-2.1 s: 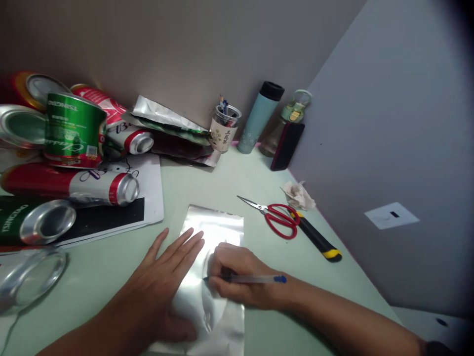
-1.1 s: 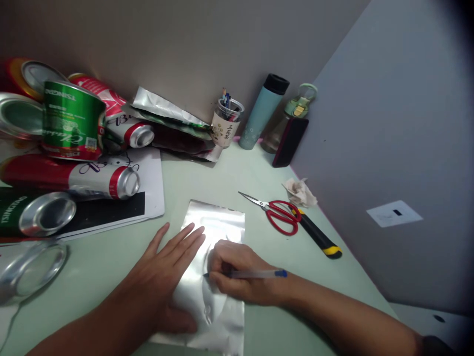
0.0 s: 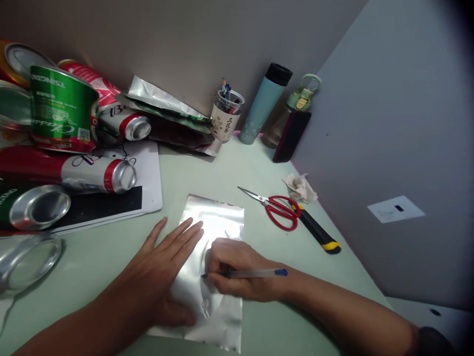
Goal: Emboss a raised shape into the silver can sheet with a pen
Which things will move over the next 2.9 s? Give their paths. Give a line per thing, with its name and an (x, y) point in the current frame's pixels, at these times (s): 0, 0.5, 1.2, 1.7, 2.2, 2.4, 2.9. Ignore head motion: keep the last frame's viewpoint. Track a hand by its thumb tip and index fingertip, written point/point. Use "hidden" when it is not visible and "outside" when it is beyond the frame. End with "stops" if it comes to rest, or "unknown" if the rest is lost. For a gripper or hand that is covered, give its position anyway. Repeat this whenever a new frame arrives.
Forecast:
silver can sheet: (206, 263) (206, 263) (206, 262) (206, 262) (205, 262) (206, 260) (196, 256)
clear ballpoint pen with blue end: (246, 274) (245, 278) (245, 282) (245, 283) (246, 247) (266, 230) (260, 300)
left hand: (184, 305)/(204, 235) (182, 305)/(203, 234) (185, 303)/(204, 233) (184, 301)/(203, 233) (185, 300)/(203, 234) (185, 306)/(202, 235) (189, 287)/(185, 227)
right hand: (208, 280)/(226, 280) (207, 288)/(227, 286) (207, 298)/(226, 294) (209, 301)/(226, 297) (222, 268)/(221, 262) (240, 223)/(223, 235) (235, 297)/(244, 276)

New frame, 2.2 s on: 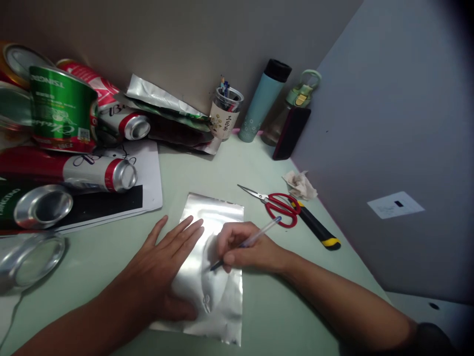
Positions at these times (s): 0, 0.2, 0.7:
silver can sheet: (206, 259) (208, 257) (197, 253)
clear ballpoint pen with blue end: (246, 243) (265, 226) (260, 294)
left hand: (187, 295)/(203, 231) (187, 302)/(203, 232) (191, 283)/(186, 225)
right hand: (223, 264)/(221, 258) (240, 220)/(223, 232) (236, 293)/(244, 272)

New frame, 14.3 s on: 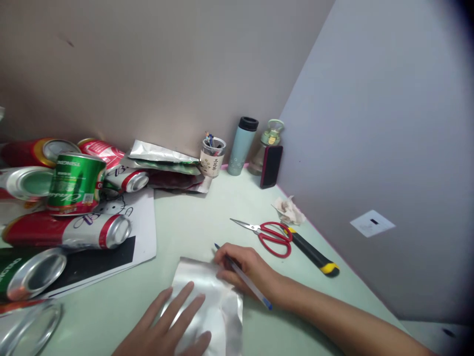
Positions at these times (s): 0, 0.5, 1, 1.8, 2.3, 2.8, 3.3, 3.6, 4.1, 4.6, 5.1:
silver can sheet: (205, 318) (206, 315) (204, 290) (210, 298) stops
clear ballpoint pen with blue end: (243, 277) (296, 334) (322, 335) (249, 300) (248, 304) (248, 306) (247, 307) (247, 308) (248, 310) stops
right hand: (220, 275)/(219, 270) (254, 321)/(262, 311) (278, 318)/(272, 322) (222, 310)/(228, 312) (218, 313)/(226, 313) (218, 314)/(227, 316) (217, 317)/(228, 318) (218, 319)/(230, 320) (221, 328)/(230, 328) (224, 334)/(235, 331) (225, 339)/(237, 332)

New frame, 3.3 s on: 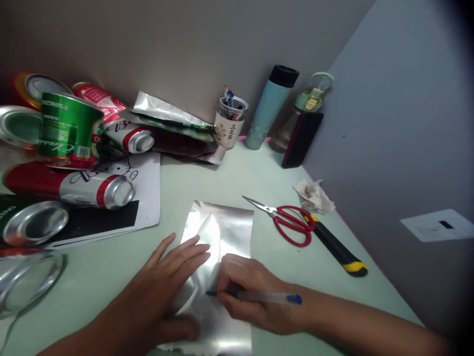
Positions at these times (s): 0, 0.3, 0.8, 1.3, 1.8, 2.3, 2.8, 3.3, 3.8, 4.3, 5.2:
clear ballpoint pen with blue end: (255, 296) (254, 297) (255, 299) (256, 300) (257, 301) (258, 302) (253, 277) (253, 288) (253, 291) (252, 293) (253, 298)
left hand: (187, 316)/(209, 258) (188, 317)/(209, 257) (190, 314)/(210, 256) (188, 317)/(210, 258) (190, 318)/(210, 258) (189, 321)/(210, 259) outside/(208, 256) outside/(208, 256) outside/(209, 256) outside/(209, 256) outside/(209, 255)
right hand: (219, 299)/(231, 302) (219, 302)/(233, 305) (222, 311)/(232, 313) (224, 318)/(238, 318) (226, 324)/(240, 319) (229, 330)/(243, 324) (221, 306)/(232, 297) (219, 298)/(228, 300) (217, 295)/(228, 301) (216, 301)/(227, 303) (214, 314)/(232, 316)

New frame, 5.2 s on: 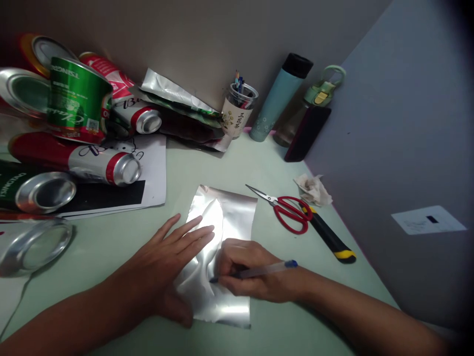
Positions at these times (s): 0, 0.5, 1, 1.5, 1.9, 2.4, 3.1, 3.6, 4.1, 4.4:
silver can sheet: (219, 250) (219, 250) (217, 248) (213, 249) (211, 255) stops
clear ballpoint pen with blue end: (255, 272) (256, 275) (256, 246) (292, 325) outside (279, 221) (276, 226) (266, 224) (268, 228) (267, 230)
left hand: (185, 323)/(213, 235) (187, 324)/(214, 236) (186, 320)/(213, 236) (197, 320)/(214, 244) (179, 306)/(187, 259) (142, 213)/(142, 226) (165, 244)/(150, 252) (163, 247)/(144, 262) (159, 250)/(136, 268) (160, 249)/(136, 267)
right hand: (218, 284)/(235, 286) (221, 291)/(240, 292) (233, 269)/(240, 266) (256, 295)/(245, 281) (251, 324)/(240, 314) (268, 205)/(262, 212) (271, 212)/(261, 215) (263, 215)/(259, 223) (256, 215)/(264, 225) (256, 218)/(263, 229)

